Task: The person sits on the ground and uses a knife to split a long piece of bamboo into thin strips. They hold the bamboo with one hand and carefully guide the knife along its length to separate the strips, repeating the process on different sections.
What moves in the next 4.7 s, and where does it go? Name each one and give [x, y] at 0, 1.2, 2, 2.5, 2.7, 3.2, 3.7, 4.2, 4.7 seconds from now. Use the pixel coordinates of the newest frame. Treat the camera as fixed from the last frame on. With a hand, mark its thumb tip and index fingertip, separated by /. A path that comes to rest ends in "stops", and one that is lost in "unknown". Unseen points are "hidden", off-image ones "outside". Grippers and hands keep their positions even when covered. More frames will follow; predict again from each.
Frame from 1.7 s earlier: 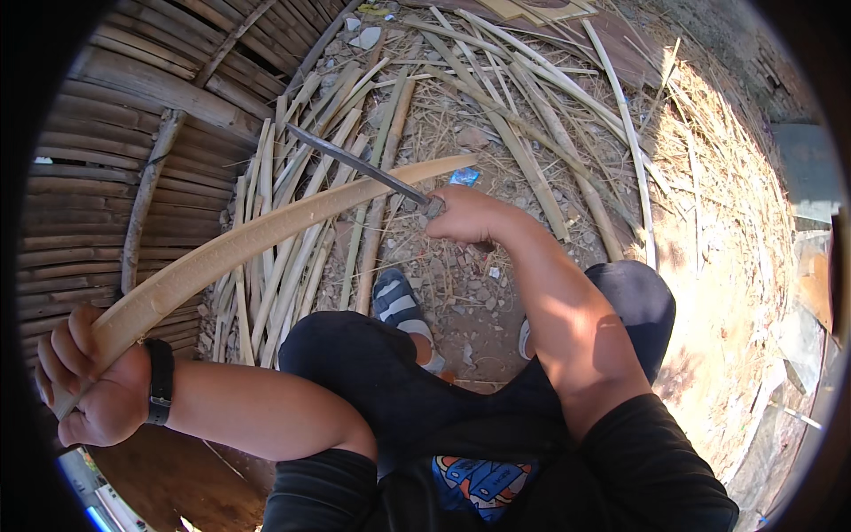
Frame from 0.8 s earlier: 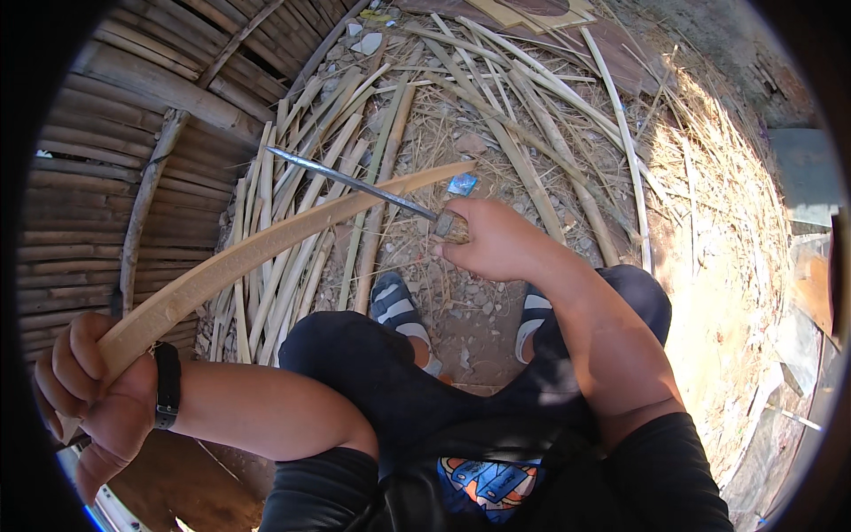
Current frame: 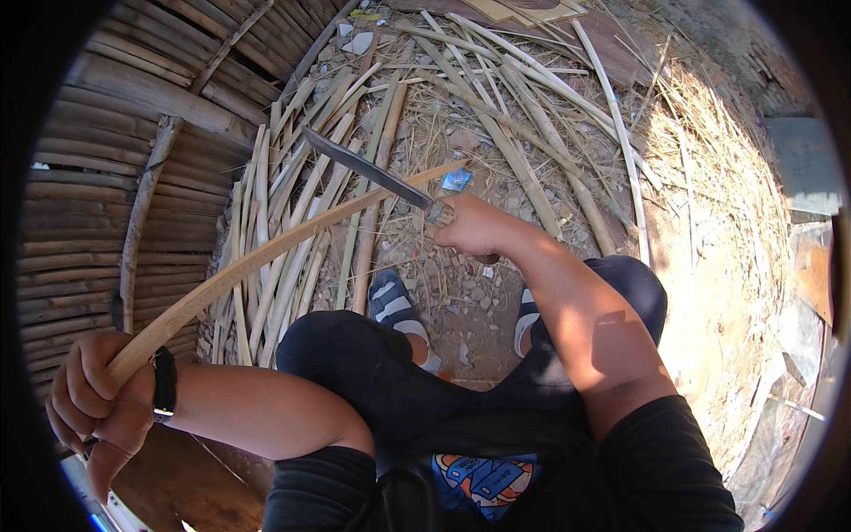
long flat bamboo strip: [271, 249] [270, 237] [271, 224] [272, 224] [270, 226] [273, 225] [272, 227] [264, 233] [260, 233]
long knife with wooden handle: [386, 180] [347, 186] [359, 187] [383, 180] [362, 183] [372, 186] [377, 188] [336, 202] [333, 203]
left hand: [107, 498]/[85, 442] [80, 461]/[69, 410] unknown
right hand: [438, 238]/[441, 214] [408, 241]/[407, 219] [407, 246]/[410, 219] [419, 239]/[426, 217] [408, 246]/[417, 223] [411, 244]/[418, 224] [413, 251]/[417, 226] [404, 261]/[406, 236] [392, 265]/[395, 239]

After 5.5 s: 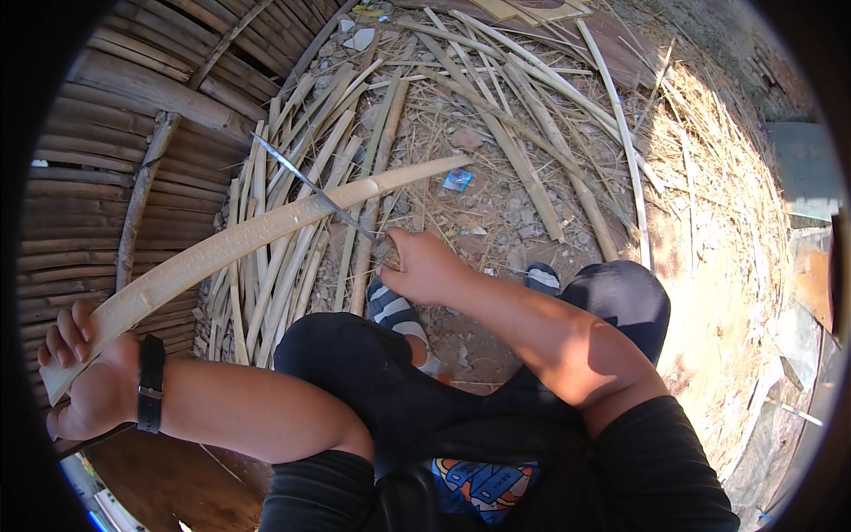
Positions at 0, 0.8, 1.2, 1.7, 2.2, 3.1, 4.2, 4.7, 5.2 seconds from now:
long flat bamboo strip: [261, 230] [259, 229] [257, 221] [254, 222] [254, 231] [258, 225] [210, 351] [210, 279] outside
long knife with wooden handle: [330, 203] [350, 193] [338, 188] [294, 199] [291, 215] [388, 171] [265, 190] [225, 185] outside
right hand: [390, 275]/[394, 248] [402, 263]/[407, 239] [390, 257]/[395, 230] [359, 274]/[365, 239] [372, 268]/[374, 231] [414, 236]/[423, 215] [334, 277]/[326, 244] [303, 241]/[310, 205] outside

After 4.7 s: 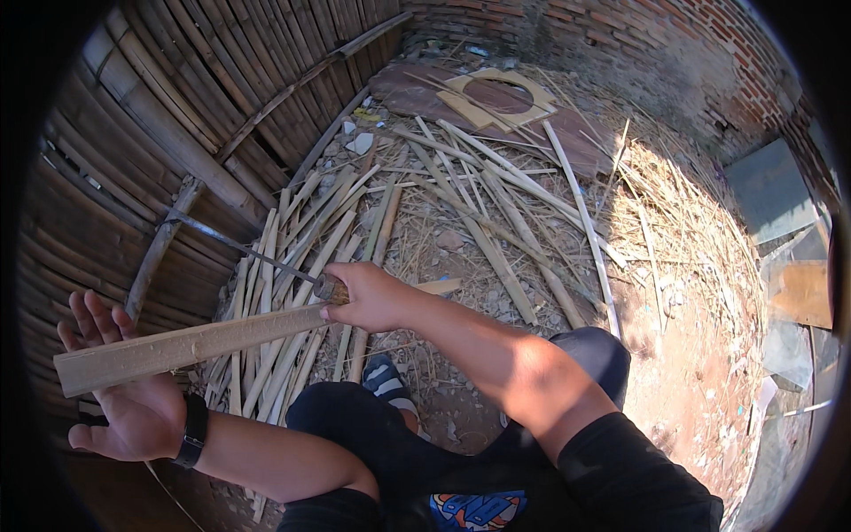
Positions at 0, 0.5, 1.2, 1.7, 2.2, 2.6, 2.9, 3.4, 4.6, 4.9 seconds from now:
long flat bamboo strip: [246, 332] [441, 133] [453, 151] [401, 164] [250, 277] [264, 267] [271, 277] [285, 270] [289, 282] [283, 285]
long knife with wooden handle: [269, 259] [503, 86] [599, 167] [558, 174] [480, 280] [471, 258] [429, 240] [388, 284] [324, 285] [411, 305]
left hand: [76, 429]/[72, 323] [219, 245]/[224, 215] [339, 235]/[346, 235] [186, 244]/[221, 195] [94, 320]/[117, 281] [121, 290]/[158, 255] [106, 312]/[139, 286] [133, 260]/[170, 242] [130, 246]/[156, 250] [129, 250]/[152, 255]
right hand: [329, 314]/[334, 287] [445, 128]/[461, 124] [584, 138]/[571, 126] [538, 147]/[522, 137] [459, 273]/[456, 274] [443, 277]/[446, 279] [411, 284]/[421, 286] [390, 339]/[399, 319] [361, 345]/[366, 324] [418, 344]/[425, 333]

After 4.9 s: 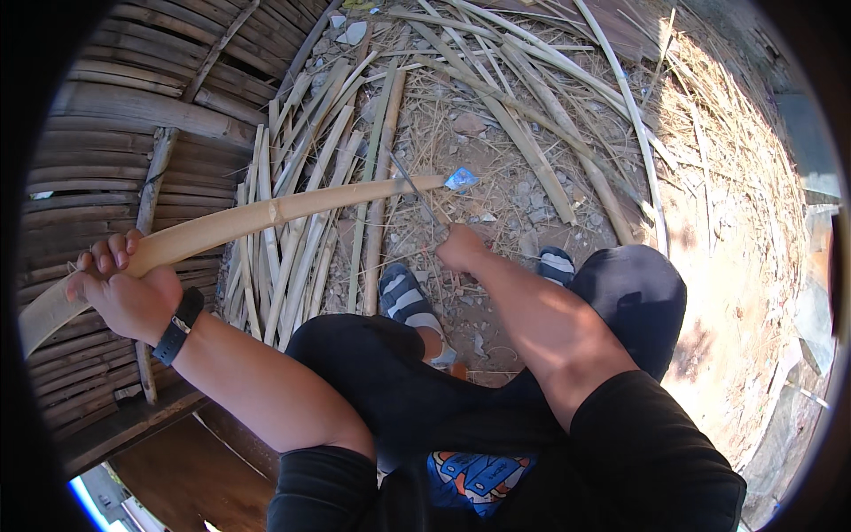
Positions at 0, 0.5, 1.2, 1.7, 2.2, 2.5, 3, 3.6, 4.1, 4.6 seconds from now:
long flat bamboo strip: [239, 221] [238, 221] [238, 223] [242, 221] [239, 222] [227, 221] [221, 220] [226, 236] [242, 247] [194, 218]
long knife with wooden handle: [423, 202] [430, 199] [381, 201] [388, 206] [368, 199] [443, 156] [454, 146] [448, 147] [483, 170] [297, 190]
left hand: [67, 268]/[89, 255] [70, 267]/[92, 256] [73, 280]/[94, 256] [75, 279]/[95, 260] [63, 312]/[83, 298] [64, 411]/[79, 401] [72, 421]/[89, 426] [73, 436]/[86, 437] [66, 425]/[83, 423] [61, 368]/[72, 336]
right hand: [434, 250]/[442, 235] [432, 251]/[441, 240] [407, 263]/[419, 247] [423, 263]/[434, 249] [404, 258]/[414, 237] [442, 215]/[454, 200] [454, 208]/[467, 194] [453, 211]/[464, 199] [474, 202]/[486, 194] [357, 247]/[363, 223]

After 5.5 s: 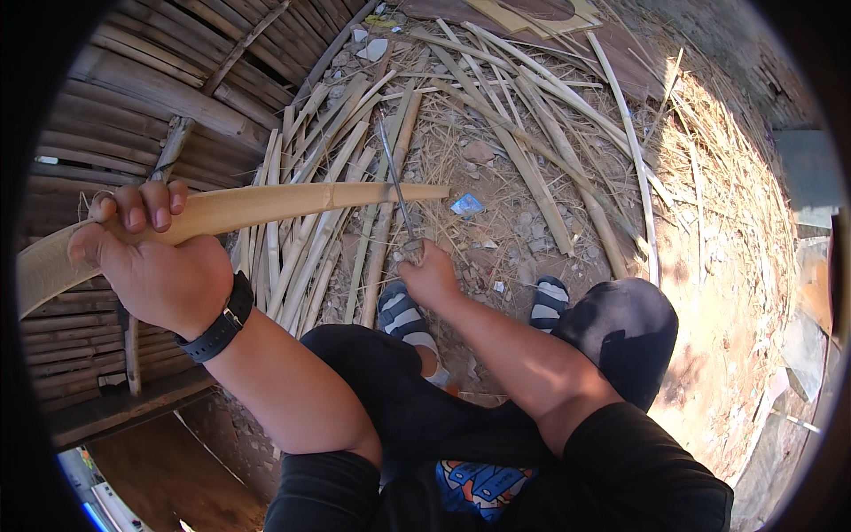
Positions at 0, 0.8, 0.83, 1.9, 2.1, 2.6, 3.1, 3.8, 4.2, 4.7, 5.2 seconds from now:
long knife with wooden handle: [400, 197] [320, 206] [348, 197] [297, 200] [441, 208] [422, 209] [320, 186] [393, 193] [430, 212] [396, 208] [424, 217]
left hand: [70, 240]/[116, 205] [78, 240]/[113, 216] [80, 238]/[114, 215] [74, 269]/[109, 239] [78, 265]/[114, 233] [75, 257]/[112, 226] [79, 278]/[110, 246] [81, 268]/[111, 231] [78, 257]/[110, 217] [74, 294]/[110, 212] [81, 292]/[115, 209]
right hand: [401, 262]/[414, 245] [369, 274]/[375, 251] [385, 268]/[392, 248] [369, 265]/[376, 237] [443, 256]/[451, 248] [422, 264]/[432, 250] [369, 259]/[374, 233] [406, 256]/[412, 241] [419, 262]/[430, 248] [393, 272]/[400, 261] [423, 273]/[429, 267]

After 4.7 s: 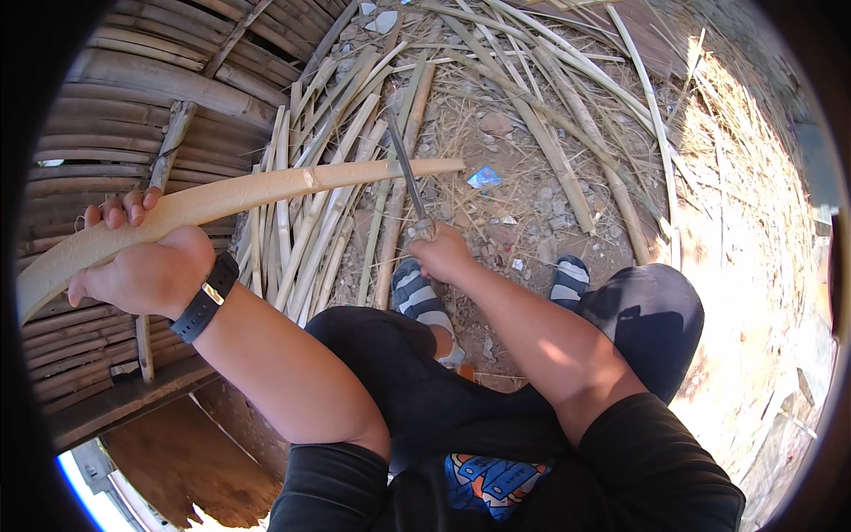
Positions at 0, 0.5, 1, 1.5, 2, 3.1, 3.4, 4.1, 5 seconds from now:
long flat bamboo strip: [259, 188] [256, 190] [258, 194] [246, 199] [249, 208] [254, 199] [260, 191] [250, 199] [261, 191]
long knife with wooden handle: [410, 181] [440, 190] [421, 187] [413, 188] [368, 195] [386, 182] [394, 182] [425, 184] [338, 188]
left hand: [68, 297]/[99, 207] [76, 293]/[106, 203] [82, 301]/[106, 220] [81, 305]/[105, 223] [98, 301]/[119, 232] [89, 297]/[114, 221] [82, 293]/[109, 221] [90, 300]/[112, 228] [79, 302]/[104, 231]
right hand: [407, 249]/[414, 237] [439, 249]/[445, 243] [430, 248]/[437, 237] [428, 253]/[434, 241] [414, 255]/[418, 236] [416, 248]/[424, 232] [398, 253]/[400, 246] [441, 244]/[451, 236] [383, 261]/[386, 230]

